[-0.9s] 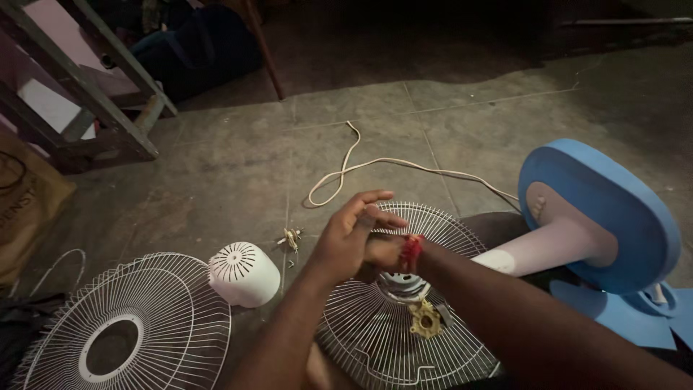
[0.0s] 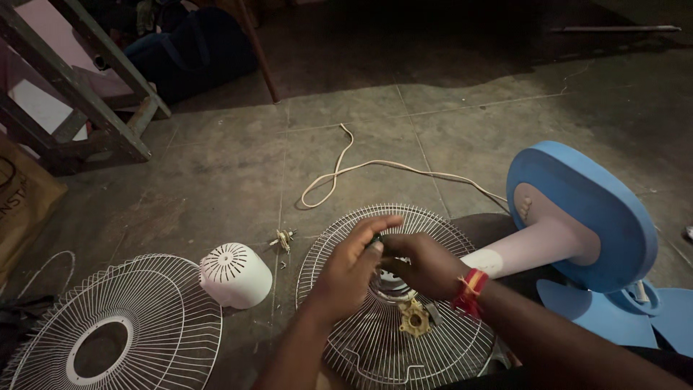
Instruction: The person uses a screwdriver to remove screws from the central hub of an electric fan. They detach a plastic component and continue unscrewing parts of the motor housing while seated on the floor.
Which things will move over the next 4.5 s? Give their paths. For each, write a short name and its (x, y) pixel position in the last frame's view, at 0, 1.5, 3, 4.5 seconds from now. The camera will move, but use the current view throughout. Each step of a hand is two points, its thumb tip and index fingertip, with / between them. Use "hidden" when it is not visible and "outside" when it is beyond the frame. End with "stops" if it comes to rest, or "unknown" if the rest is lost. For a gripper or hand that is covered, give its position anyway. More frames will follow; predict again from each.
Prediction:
left hand: (376, 250)/(398, 225) (391, 257)/(354, 249) (385, 249)/(362, 237) (382, 246)/(374, 222)
right hand: (380, 267)/(371, 253) (373, 275)/(372, 240) (368, 261)/(371, 225) (377, 264)/(373, 202)

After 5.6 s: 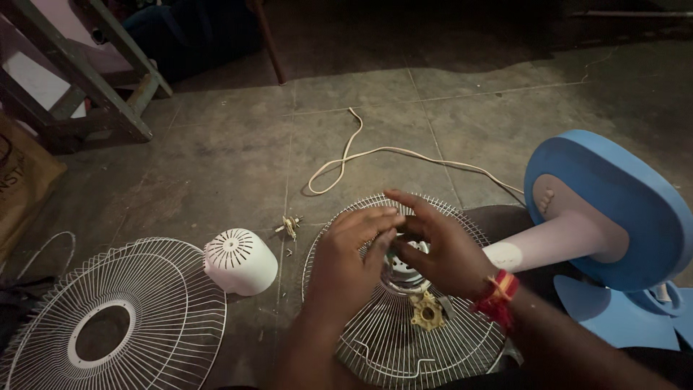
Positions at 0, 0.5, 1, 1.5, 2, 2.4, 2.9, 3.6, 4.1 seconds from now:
green-handled screwdriver: (391, 245) (390, 243) (385, 231) (385, 235) (388, 237) (478, 203) (510, 233) (500, 234) (496, 237)
left hand: (394, 234)/(393, 212) (391, 233)/(392, 211) (396, 238)/(384, 209) (404, 242)/(390, 217) (409, 248)/(377, 242) (406, 263)/(381, 238) (412, 280)/(388, 235) (384, 278)/(379, 283) (374, 271)/(376, 276)
right hand: (394, 252)/(386, 193) (395, 248)/(392, 212) (384, 255)/(379, 202) (394, 262)/(387, 209) (388, 267)/(383, 218) (490, 195)/(486, 175) (526, 197)/(510, 191) (488, 208)/(472, 214) (484, 210)/(468, 216)

